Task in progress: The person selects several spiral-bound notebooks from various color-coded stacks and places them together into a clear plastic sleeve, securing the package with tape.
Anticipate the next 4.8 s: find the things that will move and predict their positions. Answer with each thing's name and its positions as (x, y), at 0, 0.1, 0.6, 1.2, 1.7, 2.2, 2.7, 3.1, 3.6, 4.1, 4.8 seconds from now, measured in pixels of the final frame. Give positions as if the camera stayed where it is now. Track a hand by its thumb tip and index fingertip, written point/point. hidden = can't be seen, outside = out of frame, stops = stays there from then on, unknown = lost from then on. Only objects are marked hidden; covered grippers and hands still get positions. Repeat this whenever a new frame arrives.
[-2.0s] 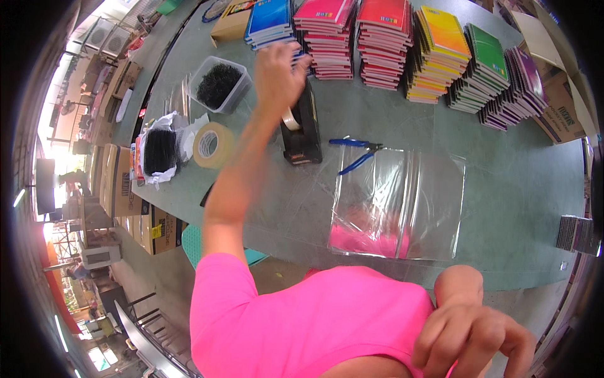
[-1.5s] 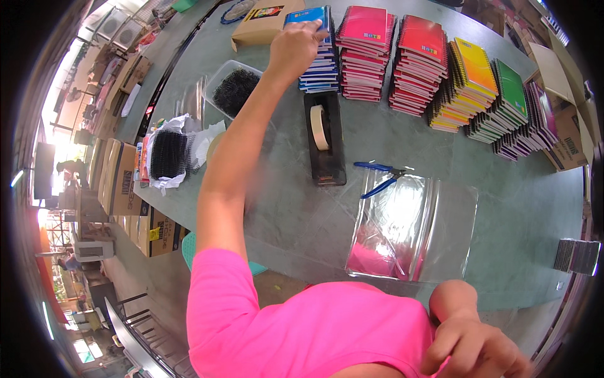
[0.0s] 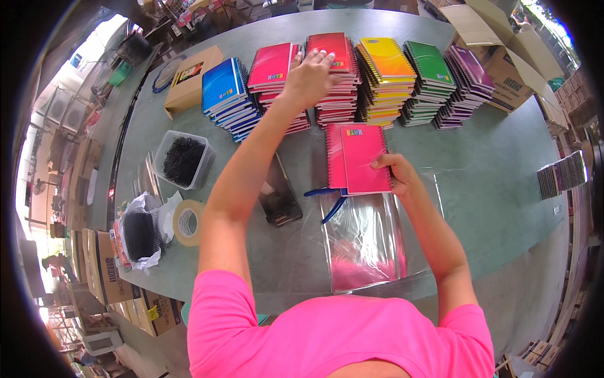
bundle of spiral notebooks: (360, 159) (375, 155) (380, 164) (415, 168) (434, 178) (464, 174) (459, 168) (453, 173) (474, 167) (472, 185) (430, 219)
red spiral notebook: (329, 52) (342, 59) (378, 157) (392, 161) hidden hidden hidden hidden hidden hidden hidden
red spiral notebook: hidden hidden (356, 67) (422, 167) (416, 174) (450, 162) (445, 160) (440, 166) (460, 159) (456, 178) hidden
yellow spiral notebook: (386, 57) (386, 57) (386, 57) (419, 78) (442, 176) (459, 197) (457, 195) hidden hidden hidden hidden
yellow spiral notebook: hidden hidden hidden (401, 57) (419, 59) (475, 173) (469, 166) (465, 202) (480, 198) (475, 218) hidden
green spiral notebook: (429, 62) (429, 62) (429, 62) (429, 62) (429, 62) (434, 62) (454, 91) (459, 170) (467, 174) (462, 193) hidden
purple spiral notebook: (472, 66) (472, 66) (472, 66) (472, 66) (472, 66) (472, 66) (472, 66) (473, 69) (484, 163) (481, 182) hidden
left hand: (341, 71)/(333, 53) (350, 97)/(346, 83) (362, 96)/(365, 83) (401, 92)/(410, 85) (410, 79)/(416, 68) (433, 84)/(432, 73) (450, 117)/(449, 106) (479, 86)/(473, 72) (476, 92)/(469, 72) (462, 80)/(462, 76) (418, 238)/(431, 203)
right hand: (373, 158)/(360, 154) (390, 143)/(375, 142) (402, 147)/(385, 145) (437, 156)/(420, 161) (459, 160)/(437, 164) (483, 168)/(466, 160) (476, 155)/(458, 153) (473, 161)/(453, 164) (492, 168)/(481, 161) (490, 182)/(477, 176) (447, 200)/(432, 179)

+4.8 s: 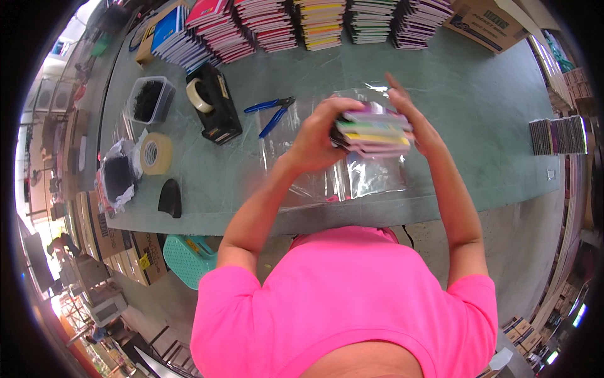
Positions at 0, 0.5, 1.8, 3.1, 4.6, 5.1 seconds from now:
bundle of spiral notebooks: (372, 130) (324, 129) (343, 156) (334, 133) stops
clear plastic wrapping sheet: (332, 161) (332, 161) (332, 161) (333, 157) (321, 151) (315, 153)
left hand: (355, 150)/(359, 105) (331, 158)/(303, 112) (333, 164)/(320, 138) (317, 141)/(306, 142) (280, 133)/(274, 121) (277, 149)/(268, 145)
right hand: (386, 106)/(378, 91) (322, 165)/(339, 103) (332, 177)/(345, 135) (374, 149)/(380, 156) (343, 160)/(333, 137) (338, 160)/(326, 123)

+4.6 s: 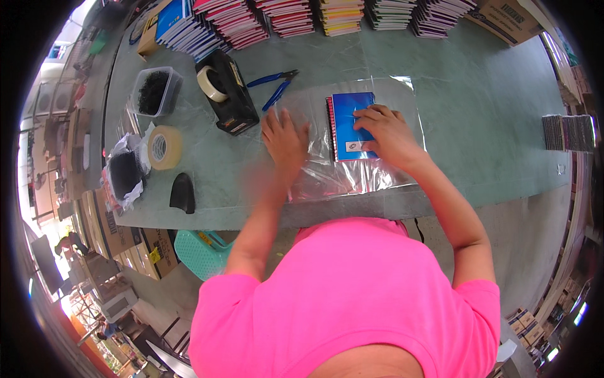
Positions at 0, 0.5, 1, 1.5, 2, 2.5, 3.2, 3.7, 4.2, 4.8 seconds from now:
bundle of spiral notebooks: (353, 126) (350, 125) (341, 126) (340, 124) (343, 124) (340, 127) (347, 124) (340, 130) (341, 131) (343, 122)
clear plastic wrapping sheet: (340, 140) (333, 144) (344, 131) (341, 132) (343, 130) (341, 131) (347, 131) (341, 134) (344, 138) (343, 124)
left hand: (297, 122)/(290, 110) (296, 139)/(285, 135) (348, 132)/(339, 135) (353, 146)/(343, 140) (344, 159)/(356, 141) (329, 85)/(323, 80) (231, 123)/(236, 128) (349, 115)/(338, 115) (357, 120)/(345, 119) (339, 133)/(311, 105)
right hand: (366, 150)/(355, 126) (359, 150)/(347, 112) (348, 153)/(337, 113) (351, 143)/(341, 119) (352, 152)/(346, 131) (355, 155)/(350, 140) (355, 137)/(348, 120) (346, 141)/(343, 90) (344, 140)/(344, 87) (358, 125)/(365, 94)

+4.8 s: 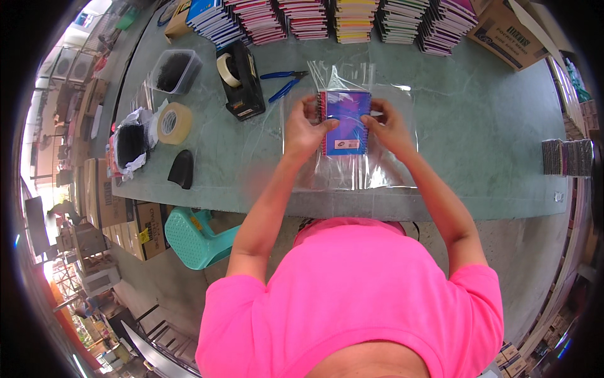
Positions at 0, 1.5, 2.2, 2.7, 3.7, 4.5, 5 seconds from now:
left hand: (339, 128)/(317, 101) (337, 111)/(337, 109) (345, 118)/(328, 90) (337, 135)/(340, 121) (235, 92)/(234, 99) (348, 122)/(339, 134) (382, 167)/(377, 168)
right hand: (357, 124)/(369, 98) (359, 135)/(349, 121) (353, 130)/(354, 113) (360, 126)/(354, 118) (354, 126)/(345, 115) (350, 134)/(345, 98) (333, 115)/(322, 72)

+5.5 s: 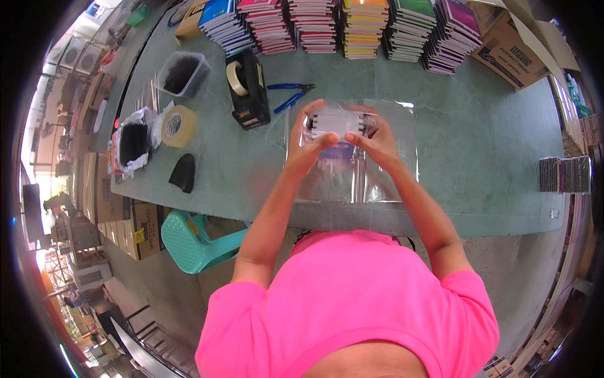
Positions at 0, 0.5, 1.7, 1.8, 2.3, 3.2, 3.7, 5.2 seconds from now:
clear plastic wrapping sheet: (338, 130) (338, 130) (336, 137) (336, 136) (335, 134) (338, 133) (335, 136) (334, 143)
left hand: (335, 126)/(326, 105) (316, 111)/(322, 95) (311, 132)/(317, 128) (319, 128)/(324, 123) (319, 117)/(323, 105) (331, 132)/(328, 112) (325, 145)/(330, 131) (240, 121)/(238, 128)
right hand: (345, 132)/(347, 109) (365, 108)/(353, 98) (355, 150)/(343, 136) (354, 149)/(342, 135) (356, 153)/(340, 139) (343, 125)/(348, 112) (350, 145)/(343, 135) (341, 148)/(335, 116)

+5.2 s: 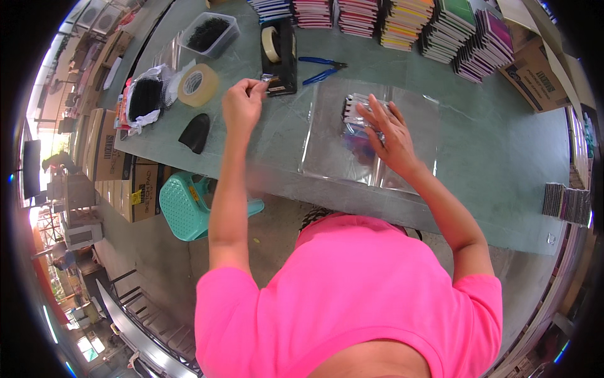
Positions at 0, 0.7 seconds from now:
left hand: (265, 87)/(261, 94) (348, 139)/(331, 132)
right hand: (367, 130)/(369, 97) (358, 119)/(366, 84)

